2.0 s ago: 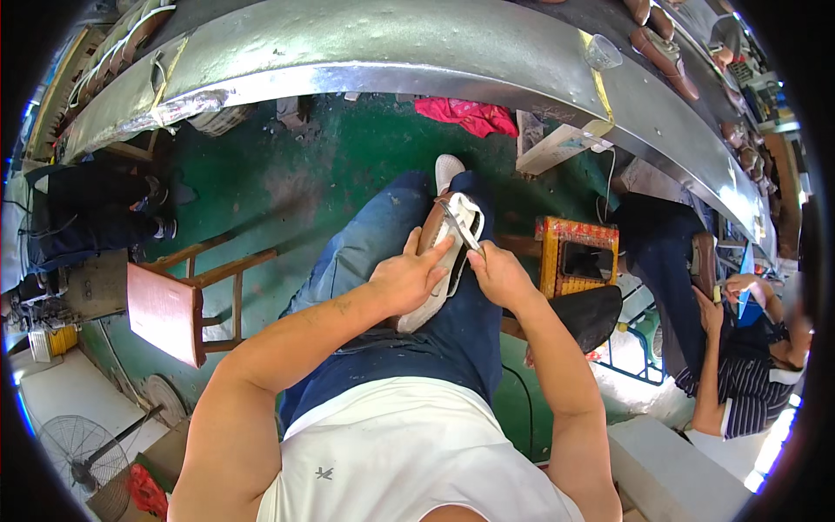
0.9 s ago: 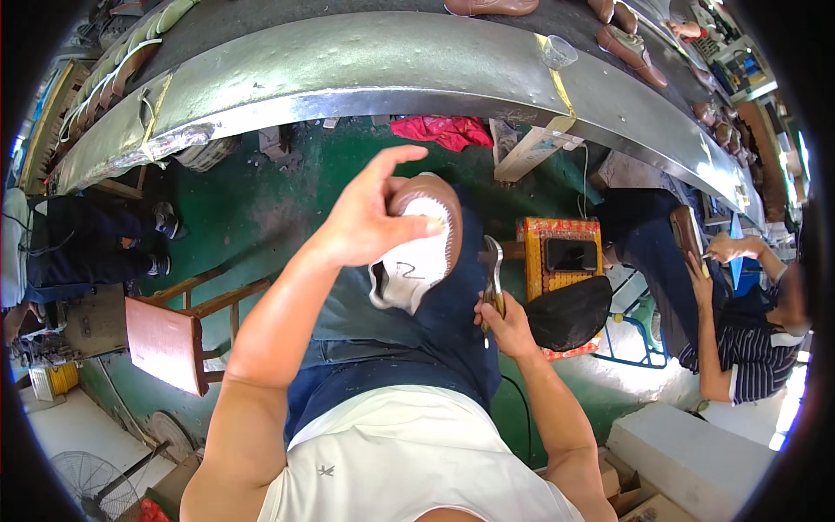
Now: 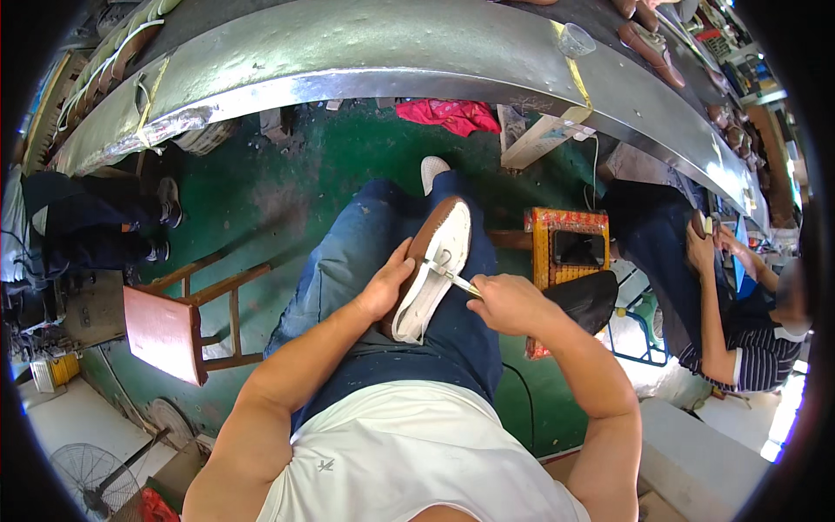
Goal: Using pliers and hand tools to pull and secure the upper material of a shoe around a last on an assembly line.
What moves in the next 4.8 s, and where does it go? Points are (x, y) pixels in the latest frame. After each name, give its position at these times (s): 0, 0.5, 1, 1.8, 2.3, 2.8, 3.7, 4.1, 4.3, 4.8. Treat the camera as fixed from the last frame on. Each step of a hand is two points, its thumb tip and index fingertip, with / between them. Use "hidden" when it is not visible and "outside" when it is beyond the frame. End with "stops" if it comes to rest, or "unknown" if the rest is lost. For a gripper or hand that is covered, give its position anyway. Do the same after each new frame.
metal lasting pliers: (459, 282) (470, 271) (467, 268) (447, 265) (491, 274) (466, 235) (447, 296) (486, 290) (478, 289) (634, 138)
brown loafer on last, marked 2: (429, 270) (435, 269) (437, 267) (432, 256) (436, 265) (433, 266) (436, 263) (421, 199) (418, 130) (446, 72)
left hand: (413, 259)/(411, 238) (433, 280)/(417, 232) (431, 277)/(417, 228) (424, 262)/(425, 219) (432, 265)/(443, 231) (431, 269)/(428, 228) (424, 303)/(407, 247) (370, 211)/(423, 192) (376, 121)/(445, 127) (400, 59)/(461, 70)
right hand: (474, 306)/(483, 296) (497, 288)/(498, 260) (465, 290)/(470, 298) (436, 281)/(438, 289) (490, 290)/(482, 298) (468, 242)/(478, 265) (456, 314)/(468, 314) (486, 298)/(477, 314) (478, 307)/(479, 317) (625, 153)/(633, 152)

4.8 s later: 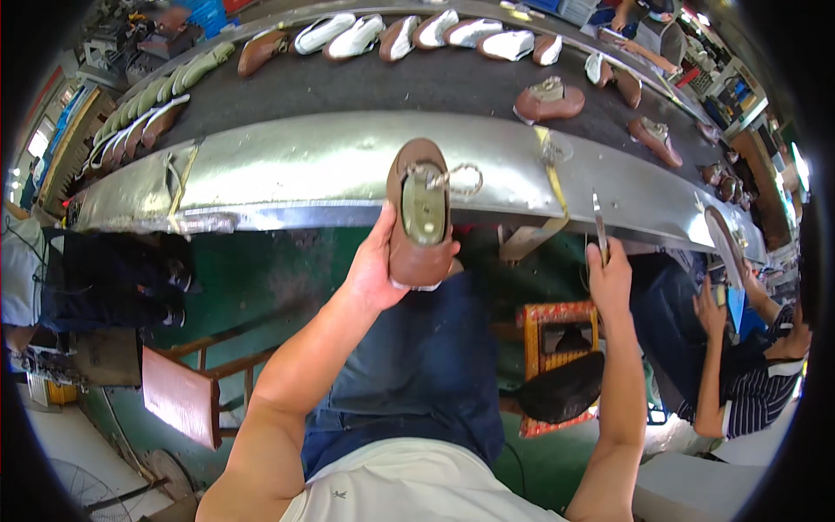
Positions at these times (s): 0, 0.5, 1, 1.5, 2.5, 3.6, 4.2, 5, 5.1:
metal lasting pliers: (600, 230) (609, 169) (600, 164) (609, 178) (602, 176) (555, 236) (466, 365) (423, 348) (423, 347)
brown loafer on last, marked 2: (420, 213) (462, 150) (519, 85) (537, 93) stops
brown loafer on last, zigzag mark: (506, 46) (506, 46) (506, 46) (506, 46) (511, 52) (295, 174) (358, 319) (388, 364) (389, 362)
brown loafer on last, zigzag mark: (474, 33) (474, 33) (474, 33) (474, 33) (487, 32) (239, 148) (243, 171) stops
left hand: (384, 201)/(435, 204) (430, 153)/(450, 158) (498, 64)/(482, 68) (501, 47)/(478, 45) (500, 58)/(475, 53) (315, 152)/(287, 122) (358, 299)/(359, 241) (381, 330)/(386, 303) (381, 328)/(386, 301)
right hand: (591, 247)/(601, 242) (607, 182)/(620, 179) (601, 180)/(614, 176) (607, 190)/(621, 183) (598, 189)/(613, 180) (544, 254)/(557, 244) (455, 393)/(458, 382) (422, 373)/(427, 368) (421, 368)/(425, 361)

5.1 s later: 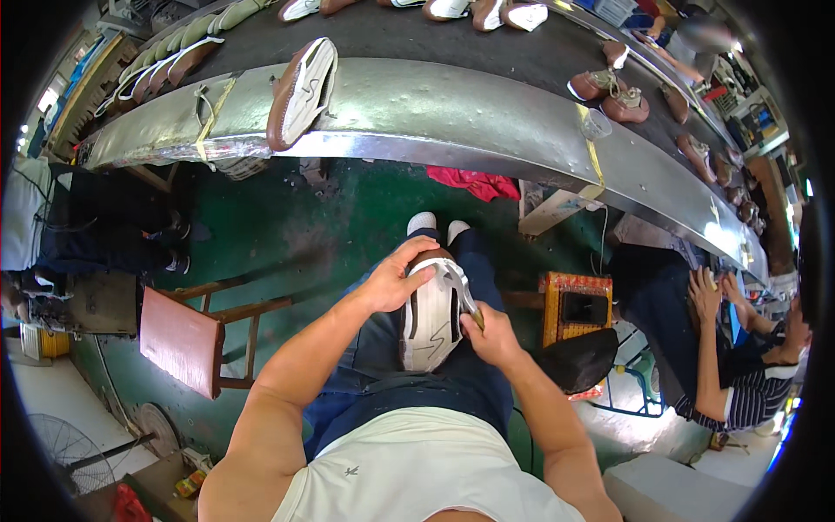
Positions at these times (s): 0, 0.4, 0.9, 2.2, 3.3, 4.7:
metal lasting pliers: (466, 298) (458, 302) (472, 283) (469, 351) (507, 282) (518, 336)
brown loafer on last, zigzag mark: (431, 311) (428, 310) (428, 305) (458, 318) (464, 308) (467, 311)
left hand: (429, 273)/(435, 246) (429, 269)/(429, 246) (418, 282)/(420, 249) (429, 308)/(435, 307) (456, 325)/(463, 294) (500, 282)/(492, 243)
right hand: (463, 319)/(466, 313) (467, 331)/(473, 319) (454, 318)/(469, 308) (478, 372)/(484, 361) (507, 312)/(507, 310) (509, 355)/(504, 347)

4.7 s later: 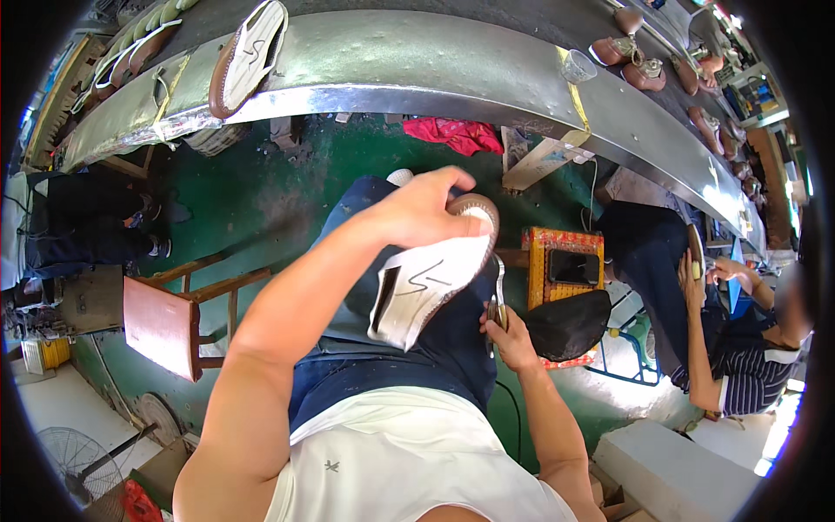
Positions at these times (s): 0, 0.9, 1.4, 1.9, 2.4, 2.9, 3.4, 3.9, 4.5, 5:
metal lasting pliers: (498, 298) (449, 310) (464, 291) (475, 305) (458, 261) (466, 322) (443, 341) (437, 323) (479, 294) (489, 267)
brown loafer on last, zigzag mark: (433, 271) (427, 286) (433, 286) (440, 288) (432, 286) (426, 287) (435, 291) (434, 286) (461, 14) outside
left hand: (469, 237)/(462, 194) (414, 274)/(421, 257) (431, 288)/(428, 246) (435, 292)/(455, 266) (426, 289)/(434, 255) (432, 288)/(427, 249) (418, 314)/(409, 272) (409, 329)/(403, 277) (444, 9)/(436, 5) outside
right hand: (489, 319)/(485, 311) (451, 333)/(458, 323) (461, 320)/(464, 313) (480, 326)/(464, 332) (465, 282)/(469, 299) (469, 345)/(477, 346) (457, 358)/(463, 352) (448, 341)/(454, 333) (487, 303)/(471, 316) (498, 278)/(480, 293)

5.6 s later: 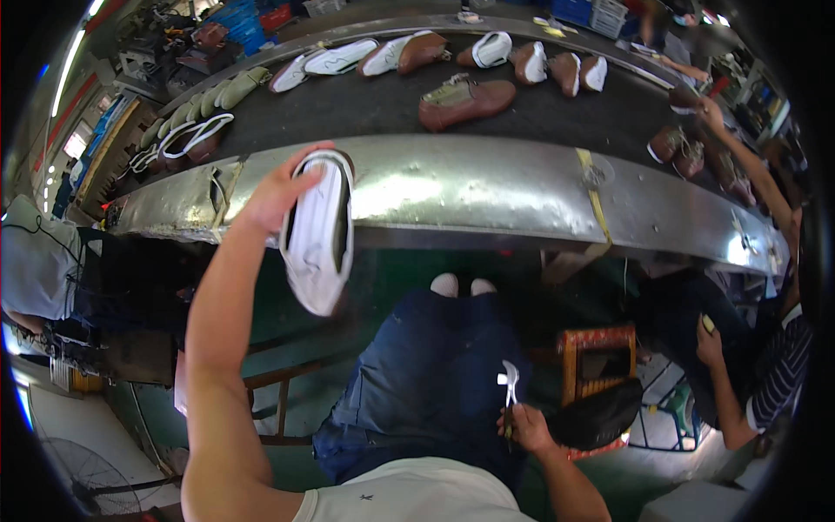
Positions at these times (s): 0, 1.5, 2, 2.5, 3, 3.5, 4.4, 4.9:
metal lasting pliers: (510, 395) (455, 385) (447, 363) (481, 396) (527, 407) (490, 410) (484, 414) (473, 419)
brown loafer on last, zigzag mark: (317, 231) (437, 387) (442, 383) (453, 376) (474, 384) (467, 384) (483, 384) (479, 378)
left hand: (315, 178)/(324, 153) (419, 361)/(422, 337) (420, 356)/(422, 328) (420, 401)/(421, 368) (447, 406)/(472, 377) (443, 418)/(460, 383) (454, 421)/(455, 381) (439, 373)/(450, 373)
right hand: (513, 403)/(501, 413) (471, 412)/(477, 404) (452, 386)/(461, 379) (465, 410)/(472, 404) (515, 429)/(522, 425) (502, 435)/(507, 419) (503, 432)/(507, 416) (480, 443)/(485, 425)

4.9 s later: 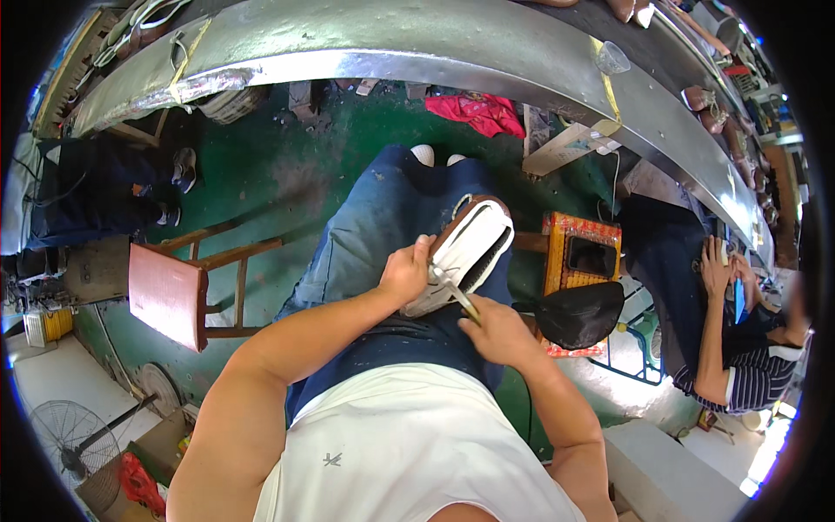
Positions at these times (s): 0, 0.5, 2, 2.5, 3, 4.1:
metal lasting pliers: (458, 295) (481, 279) (513, 265) (527, 285) (481, 284) (491, 267)
brown loafer on last, zigzag mark: (459, 256) (466, 258) (459, 258) (479, 247) (452, 262) (451, 260)
left hand: (422, 238)/(432, 242) (449, 263)/(461, 235) (426, 300)/(432, 245) (510, 229)/(504, 171) (431, 248)/(432, 233) (453, 269)/(438, 220)
right hand: (464, 324)/(471, 303) (486, 303)/(493, 286) (506, 284)/(499, 287) (511, 302)/(508, 293) (494, 310)/(494, 287) (495, 290)/(498, 284)

